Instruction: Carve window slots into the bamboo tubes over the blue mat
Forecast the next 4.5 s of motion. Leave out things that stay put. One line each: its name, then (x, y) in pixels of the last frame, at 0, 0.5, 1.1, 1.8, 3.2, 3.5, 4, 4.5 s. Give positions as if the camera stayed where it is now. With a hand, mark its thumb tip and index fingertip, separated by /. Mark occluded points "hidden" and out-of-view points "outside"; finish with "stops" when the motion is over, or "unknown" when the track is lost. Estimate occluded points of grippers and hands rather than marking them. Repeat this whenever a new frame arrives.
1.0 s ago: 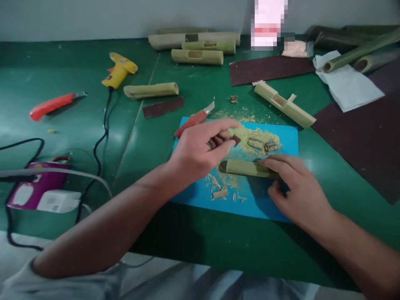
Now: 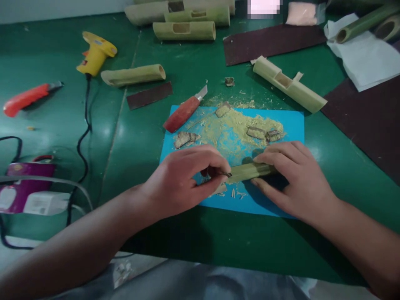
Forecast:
green bamboo tube with a window slot: (252, 171) (252, 174) (249, 175) (248, 174) (246, 176) (246, 176) (245, 175) (251, 176)
left hand: (223, 173)/(229, 176) (226, 177)/(234, 183) (224, 176)/(222, 176) (224, 175)/(226, 180) (226, 174)/(219, 186) (228, 175)/(224, 187) (231, 176)/(228, 186) (231, 176)/(228, 186)
right hand: (255, 177)/(255, 164) (252, 179)/(254, 168) (251, 180)/(253, 169) (251, 179)/(251, 169) (248, 180)/(251, 175) stops

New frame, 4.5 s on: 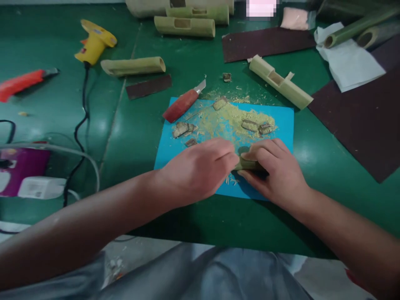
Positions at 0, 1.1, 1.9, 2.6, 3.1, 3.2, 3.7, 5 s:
green bamboo tube with a window slot: (242, 163) (238, 163) (236, 162) (237, 163) (237, 164) (241, 164) (249, 162) (251, 163)
left hand: (225, 163)/(221, 173) (206, 152)/(209, 156) (216, 161)/(216, 166) (213, 162)/(213, 168) (224, 164)/(219, 171) (233, 164)/(226, 173) (242, 161)/(231, 170) (250, 162)/(237, 173)
right hand: (240, 169)/(242, 163) (240, 167)/(242, 162) (239, 168)/(242, 163) (237, 168)/(241, 163) (237, 168)/(241, 164) (238, 168)/(241, 164) (242, 166)/(239, 145) (252, 167)/(242, 135)

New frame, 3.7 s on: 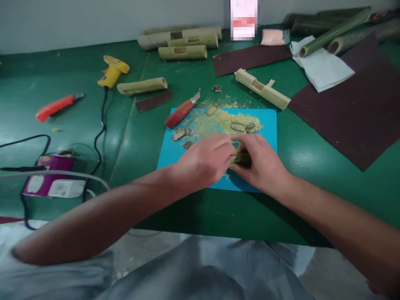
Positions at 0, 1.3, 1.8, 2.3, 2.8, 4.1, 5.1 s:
green bamboo tube with a window slot: (238, 157) (238, 157) (243, 158) (238, 159) (233, 159) (242, 159) (229, 167)
small folded piece of dark sandpaper: hidden hidden hidden hidden hidden (237, 146) (183, 131)
left hand: (230, 155)/(222, 165) (236, 156)/(227, 167) (237, 156)/(229, 164) (234, 157)/(228, 164) (227, 156)/(224, 162) (239, 147)/(236, 152) (184, 133)/(188, 134)
right hand: (232, 162)/(228, 142) (241, 162)/(228, 134) (240, 163)/(228, 131) (240, 162)/(229, 130) (239, 164)/(235, 121) (238, 162)/(237, 119) (236, 172)/(239, 165)

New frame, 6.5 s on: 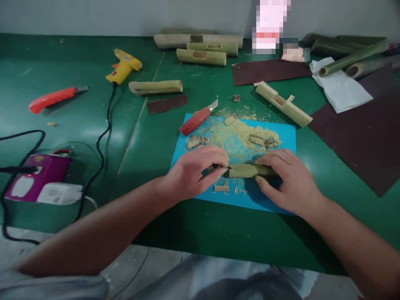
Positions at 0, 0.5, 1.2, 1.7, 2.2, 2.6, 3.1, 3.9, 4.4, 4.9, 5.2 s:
small folded piece of dark sandpaper: (222, 167) (221, 169) (216, 165) (221, 165) (224, 173) (222, 174) (227, 173) (224, 178) (225, 178) (227, 169) (225, 169)
left hand: (223, 166)/(228, 169) (224, 168)/(232, 171) (227, 167)/(227, 171) (223, 160)/(223, 165) (230, 175)/(229, 173) (226, 177)/(231, 176) (231, 175)/(237, 173) (227, 179)/(231, 179) (226, 179)/(231, 180) (229, 178)/(230, 183) (229, 180)/(229, 184)
right hand: (260, 175)/(257, 167) (254, 176)/(251, 166) (252, 178)/(249, 169) (253, 177)/(249, 168) (253, 178)/(249, 171) stops

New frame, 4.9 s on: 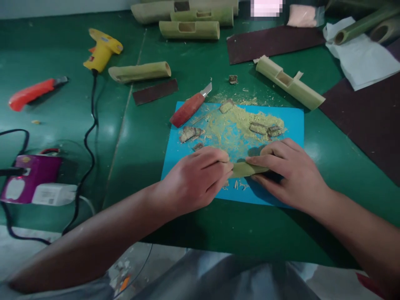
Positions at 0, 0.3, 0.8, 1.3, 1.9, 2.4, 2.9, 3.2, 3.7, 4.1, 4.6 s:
small folded piece of dark sandpaper: (225, 163) (223, 163) (219, 169) (228, 166) (220, 166) hidden hidden hidden hidden hidden hidden

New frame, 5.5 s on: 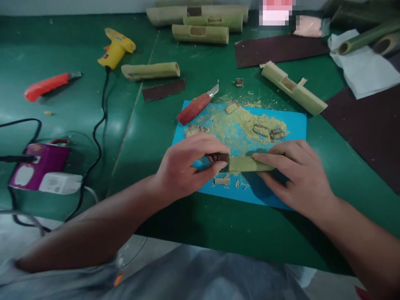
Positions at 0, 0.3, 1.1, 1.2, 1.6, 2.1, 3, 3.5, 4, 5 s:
small folded piece of dark sandpaper: (223, 158) (222, 158) (223, 164) (223, 166) (224, 167) (220, 161) (221, 156) (223, 163) hidden hidden
left hand: (224, 159)/(230, 156) (225, 158)/(228, 156) (228, 167)/(231, 167) (228, 168)/(230, 169) (227, 168)/(233, 167) (225, 163)/(230, 165) (224, 157)/(225, 155) (224, 163)/(231, 164) (227, 165)/(232, 166) (239, 167)/(242, 170)

